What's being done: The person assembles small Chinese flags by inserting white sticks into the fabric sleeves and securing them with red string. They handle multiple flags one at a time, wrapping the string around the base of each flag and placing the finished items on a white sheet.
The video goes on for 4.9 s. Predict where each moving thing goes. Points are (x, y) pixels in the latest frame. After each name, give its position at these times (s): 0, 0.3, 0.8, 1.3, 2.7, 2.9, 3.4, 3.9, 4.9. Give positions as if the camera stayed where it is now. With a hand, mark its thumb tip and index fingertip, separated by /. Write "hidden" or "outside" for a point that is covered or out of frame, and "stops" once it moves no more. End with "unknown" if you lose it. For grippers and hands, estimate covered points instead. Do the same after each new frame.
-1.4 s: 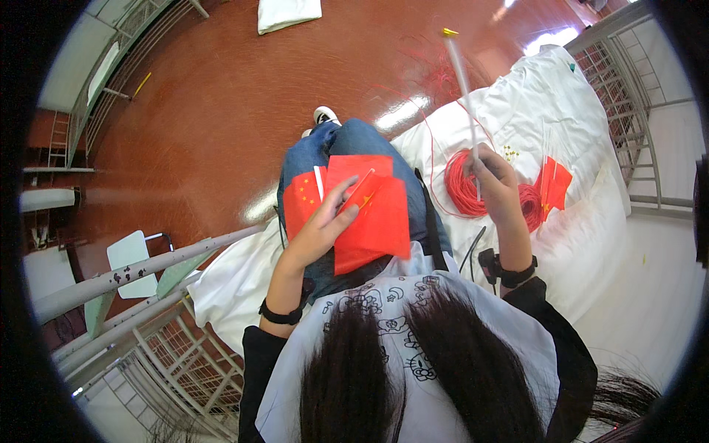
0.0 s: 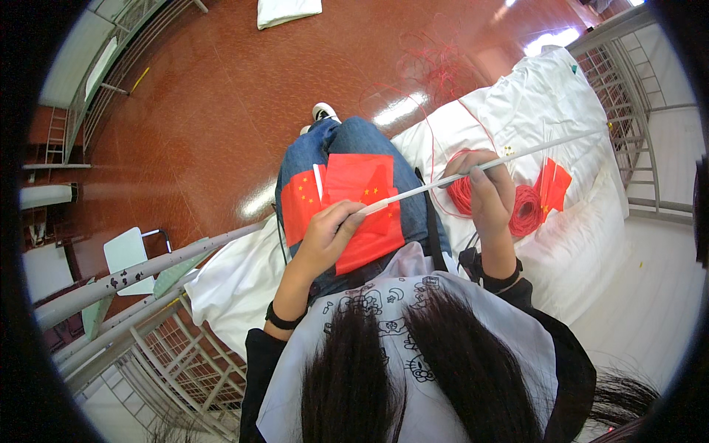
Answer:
white stick with gold tip: (487, 165) (453, 175) (374, 220) (371, 224) hidden hidden hidden hidden hidden
small red Chinese flag: (371, 230) (374, 233) (366, 247) (398, 207) (558, 180) stops
white stick with gold tip: hidden hidden hidden hidden hidden hidden (503, 167) (464, 167) (465, 176)
small red Chinese flag: hidden hidden hidden hidden (360, 228) (359, 229) (364, 218) (375, 231) (380, 227)
left hand: (363, 217)/(364, 210) (367, 223)/(367, 217) (373, 223)/(375, 213) (390, 236)/(411, 219) (363, 248)/(363, 228) (365, 252)/(364, 231) (362, 198)/(364, 178) (362, 204)/(356, 197) (356, 209)/(353, 215)
right hand: (466, 174)/(452, 170) (409, 201)/(395, 178) (388, 216)/(382, 175) (425, 230)/(435, 226) (507, 181)/(512, 180) (508, 178)/(514, 181) (506, 164)/(502, 159) (515, 155)/(507, 150) (520, 162)/(510, 156)

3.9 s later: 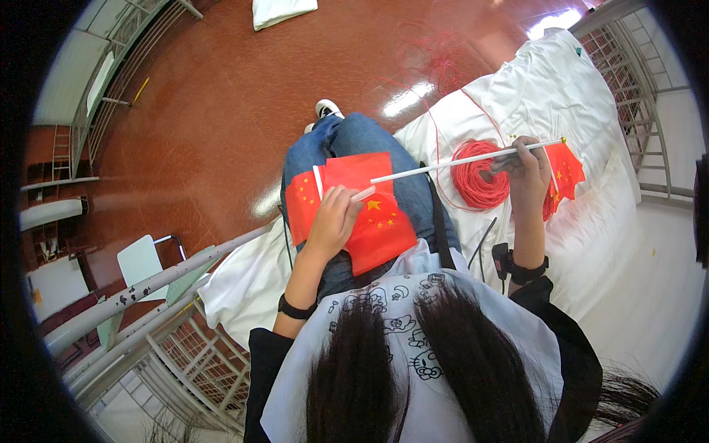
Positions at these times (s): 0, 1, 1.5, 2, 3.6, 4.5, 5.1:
white stick with gold tip: (468, 161) (469, 170) (480, 175) (474, 180) (380, 198) (598, 161) hidden
small red Chinese flag: (379, 230) (382, 226) (387, 232) (389, 229) (426, 224) (590, 154) (571, 166)
left hand: (364, 204)/(359, 197) (358, 209)/(356, 216) (363, 218)/(366, 221) (373, 224)/(372, 223) (388, 215)/(377, 179) (358, 220)/(365, 204) (349, 207)/(347, 193)
right hand: (521, 146)/(512, 141) (526, 153)/(515, 147) (535, 159)/(524, 151) (530, 154)/(520, 149) (447, 197)/(448, 202) (595, 184)/(598, 179) (512, 161)/(516, 166)

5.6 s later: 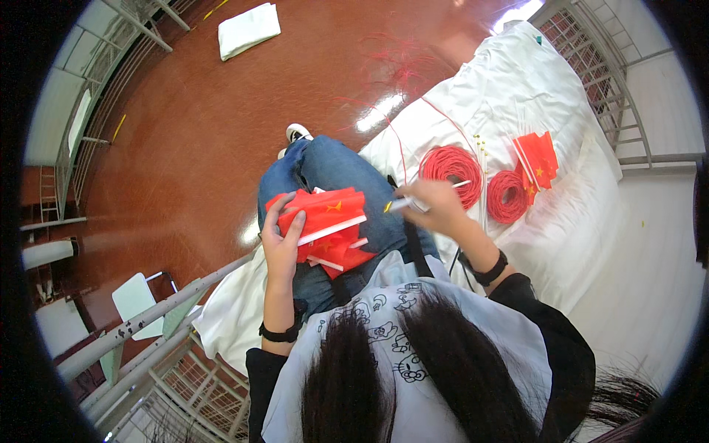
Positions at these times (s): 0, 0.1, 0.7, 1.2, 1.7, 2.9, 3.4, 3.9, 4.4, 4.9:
white stick with gold tip: (427, 196) (403, 214) (389, 211) (386, 211) (383, 213) (363, 213) (377, 221) (402, 210) (392, 197) (412, 171)
small red Chinese flag: (327, 213) (326, 213) (324, 220) (317, 218) (312, 219) (303, 236) (318, 270) (322, 334) (321, 251) (323, 243)
left hand: (302, 213)/(292, 196) (301, 214)/(291, 197) (301, 221)/(296, 203) (293, 223)/(289, 207) (300, 227)/(290, 212) (312, 278)/(307, 269) (313, 319)/(310, 305) (292, 374)/(307, 375) (275, 237)/(288, 231) (305, 237)/(313, 228)
right hand: (403, 213)/(400, 196) (378, 240)/(368, 215) (365, 236)/(354, 217) (362, 234)/(355, 216) (360, 230)/(351, 220) (339, 235)/(341, 211) (365, 233)/(360, 217) (378, 229)/(378, 218) (379, 213)/(379, 203) (464, 135)/(436, 149)

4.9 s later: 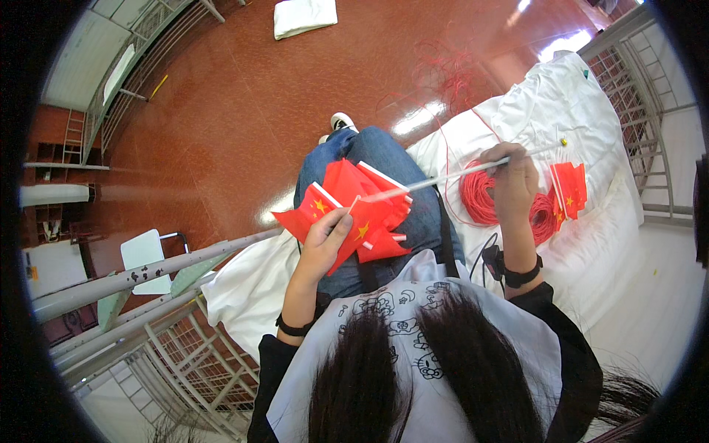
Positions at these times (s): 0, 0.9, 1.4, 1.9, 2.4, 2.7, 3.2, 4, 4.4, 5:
white stick with gold tip: (465, 172) (468, 189) (444, 212) (427, 224) (410, 235) (551, 120) (584, 154) hidden hidden hidden
small red Chinese flag: (363, 227) (368, 236) (380, 247) (414, 234) (518, 211) (593, 164) (597, 169) (574, 181) stops
small red Chinese flag: (310, 213) (310, 213) (310, 213) (310, 213) (310, 213) (307, 212) (330, 194) (327, 186) (318, 193) (299, 179)
left hand: (349, 217)/(355, 211) (365, 234)/(367, 228) (384, 245)/(387, 242) (389, 247)/(394, 242) (366, 224)/(371, 205) (335, 219)/(344, 204) (330, 211)/(313, 182) (319, 194)/(313, 183) (324, 208)/(317, 190) (304, 198)/(307, 198)
right hand: (518, 147)/(489, 156) (541, 146)/(521, 165) (453, 214)/(436, 217) (388, 236)/(383, 211) (460, 219)/(461, 220) (603, 172)/(595, 171) (600, 201)/(601, 196) (517, 199)/(522, 200) (516, 212)/(523, 212) (511, 227)/(517, 225)

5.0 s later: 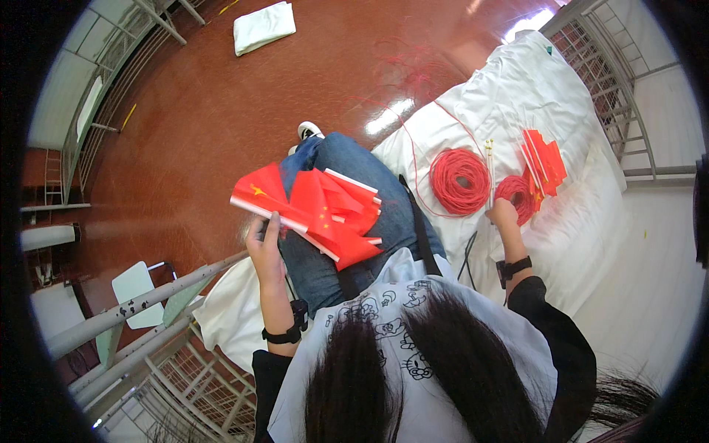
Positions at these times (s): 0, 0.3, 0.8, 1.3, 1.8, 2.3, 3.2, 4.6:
white stick with gold tip: (492, 188) (511, 179) (489, 186) (451, 198) (452, 193) (453, 190) (426, 205) (561, 137)
small red Chinese flag: (266, 196) (288, 206) (302, 208) (327, 197) (336, 199) (337, 200) (336, 205) (555, 150)
left hand: (273, 214)/(278, 214) (298, 222)/(296, 217) (344, 229)/(332, 233) (349, 231)/(335, 237) (352, 232)/(338, 233) (353, 234)/(338, 236) (354, 239)/(343, 232) (336, 223)/(336, 207)
right hand: (490, 213)/(495, 210) (509, 190)/(516, 192) (486, 187)/(478, 180) (432, 209)/(421, 200) (436, 200)/(427, 194) (438, 195)/(429, 192) (503, 157)/(477, 138) (566, 172)/(571, 160)

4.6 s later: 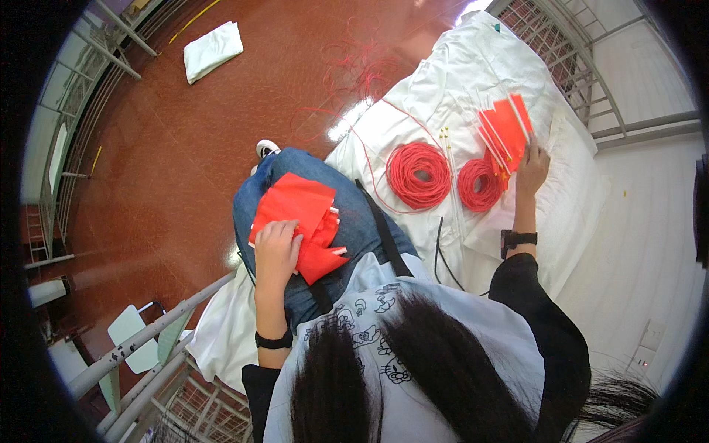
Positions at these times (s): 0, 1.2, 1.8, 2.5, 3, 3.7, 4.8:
white stick with gold tip: (516, 113) (472, 142) stops
small red Chinese flag: (510, 127) (487, 134) stops
white stick with gold tip: hidden (453, 179) (455, 186) (383, 188) (380, 190) (346, 240) (311, 245)
small red Chinese flag: (294, 207) (273, 209) (274, 213) (275, 214) (276, 216) (295, 229) (339, 249)
left hand: (299, 239)/(296, 224) (282, 251)/(279, 246) (276, 240)/(273, 227) (281, 243)/(276, 237) (281, 249)/(276, 240) (318, 259)/(316, 246) (346, 250)/(336, 223)
right hand: (528, 147)/(532, 134) (454, 177)/(459, 178) (454, 196)/(459, 190) (473, 147)/(466, 138) (459, 155)/(451, 147) (403, 219)/(395, 211) (372, 231)/(374, 226)

